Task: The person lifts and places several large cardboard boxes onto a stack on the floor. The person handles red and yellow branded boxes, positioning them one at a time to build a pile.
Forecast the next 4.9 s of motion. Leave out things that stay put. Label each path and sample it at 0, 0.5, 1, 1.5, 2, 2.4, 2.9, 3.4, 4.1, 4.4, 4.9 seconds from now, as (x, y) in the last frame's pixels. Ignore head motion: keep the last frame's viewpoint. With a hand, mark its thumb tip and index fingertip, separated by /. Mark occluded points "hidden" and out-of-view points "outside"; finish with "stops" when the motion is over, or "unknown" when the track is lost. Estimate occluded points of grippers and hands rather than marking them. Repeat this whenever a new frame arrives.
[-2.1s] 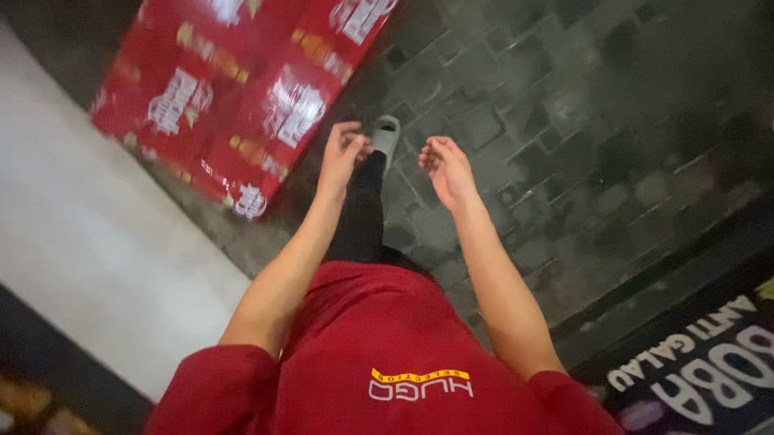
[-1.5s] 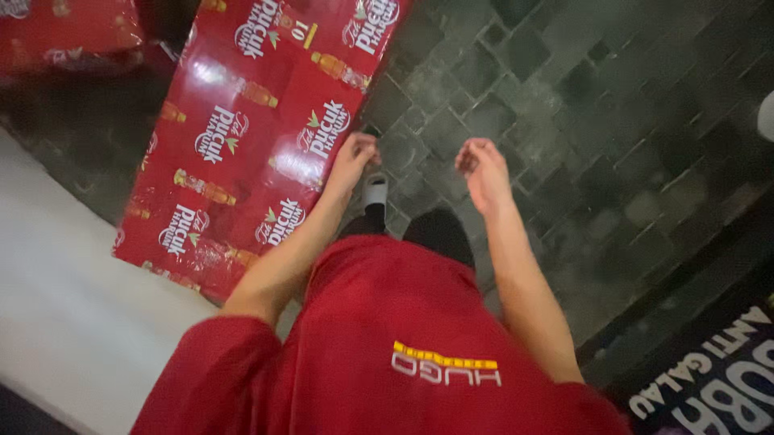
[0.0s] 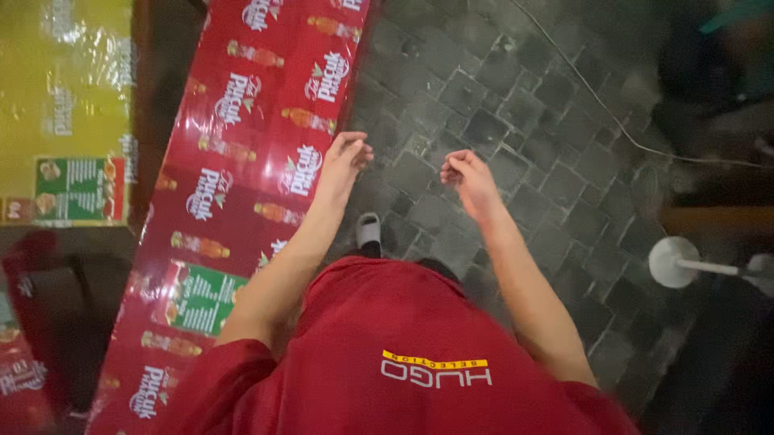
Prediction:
left hand: (359, 142)/(363, 136) (410, 25)/(413, 24) outside outside outside outside outside outside outside outside outside
right hand: (455, 160)/(451, 160) (493, 41)/(491, 39) outside outside outside outside outside outside outside outside outside

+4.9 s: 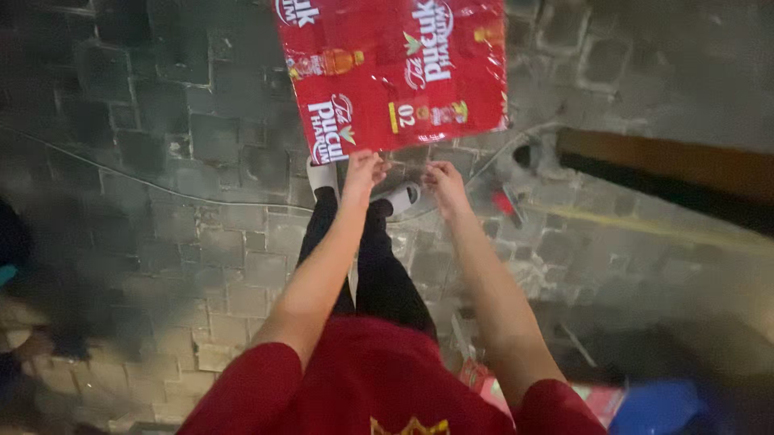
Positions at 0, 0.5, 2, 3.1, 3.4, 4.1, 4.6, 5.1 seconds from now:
long red Teh Pucuk Harum branded table: (393, 60) (403, 104) (310, 81) (196, 73) (150, 80) (141, 84) (158, 133) (163, 139)
left hand: (381, 143)/(379, 141) (368, 137)/(352, 152) (278, 138)/(271, 143) (172, 140)/(168, 135) (129, 144)/(128, 145) (118, 145)/(115, 143) (139, 150)/(134, 144) (145, 155)/(142, 150)
right hand: (424, 154)/(423, 151) (419, 109)/(438, 120) (325, 129)/(330, 123) (218, 137)/(233, 129) (164, 142)/(170, 136) (151, 149)/(154, 148) (157, 153)/(159, 150) (167, 157)/(168, 153)

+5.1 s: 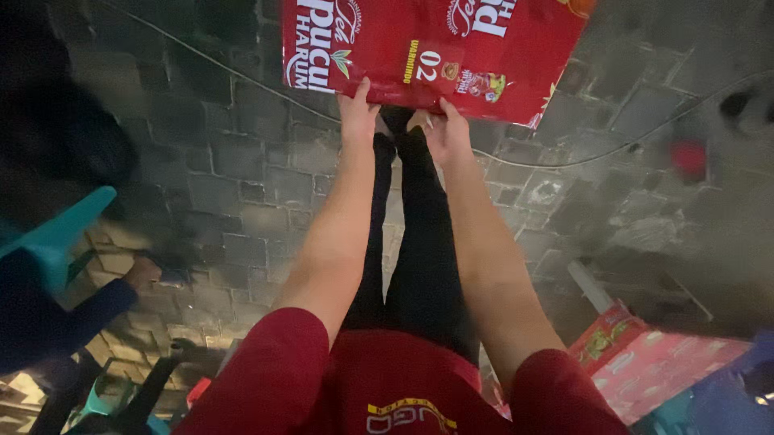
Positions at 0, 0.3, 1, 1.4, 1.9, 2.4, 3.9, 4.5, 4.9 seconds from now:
long red Teh Pucuk Harum branded table: (429, 51) outside stops
left hand: (368, 69)/(345, 59) (378, 75)/(362, 75) (506, 55)/(505, 47) (648, 100)/(643, 92) (721, 102)/(716, 94) outside unknown
right hand: (438, 79)/(432, 72) (433, 93)/(430, 95) (564, 100)/(553, 88) (704, 132)/(682, 118) outside/(772, 129) outside unknown

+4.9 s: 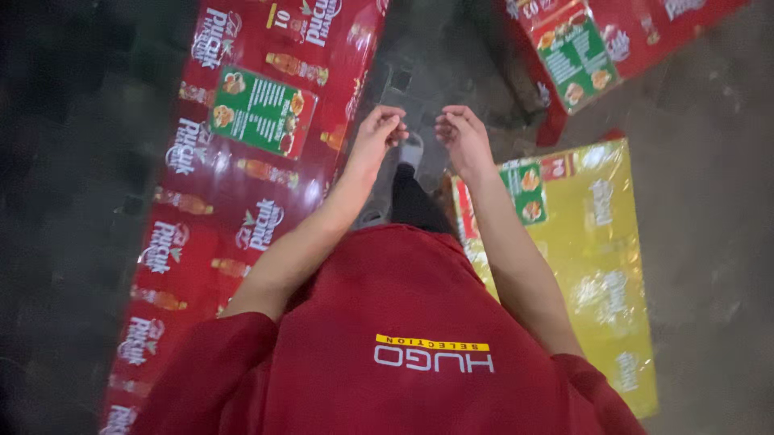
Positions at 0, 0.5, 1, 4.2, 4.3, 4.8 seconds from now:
left hand: (399, 113)/(404, 109) outside outside outside outside outside
right hand: (448, 109)/(444, 105) outside outside outside outside outside

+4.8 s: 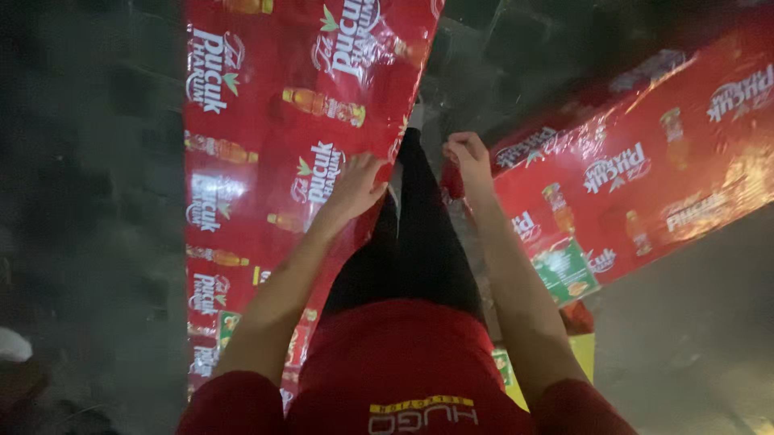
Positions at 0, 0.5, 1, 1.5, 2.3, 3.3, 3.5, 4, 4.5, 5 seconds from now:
left hand: (385, 185)/(385, 159) (426, 231)/(433, 216) (529, 282)/(539, 272) (520, 332)/(528, 325) (465, 383)/(468, 380) outside outside outside outside outside
right hand: (451, 136)/(448, 133) (498, 236)/(499, 230) (574, 308)/(570, 302) (567, 372)/(568, 367) (433, 411)/(436, 408) outside outside outside outside outside

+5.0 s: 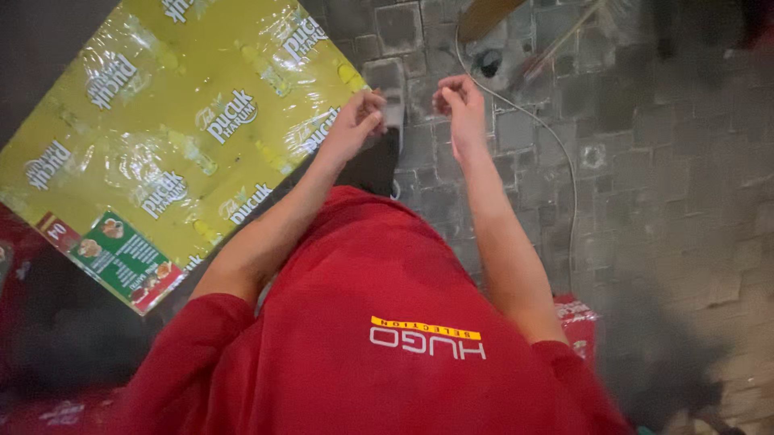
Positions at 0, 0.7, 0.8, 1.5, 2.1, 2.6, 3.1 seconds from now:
left hand: (379, 116)/(382, 104) outside outside outside outside outside outside
right hand: (446, 91)/(443, 88) outside outside outside outside outside outside

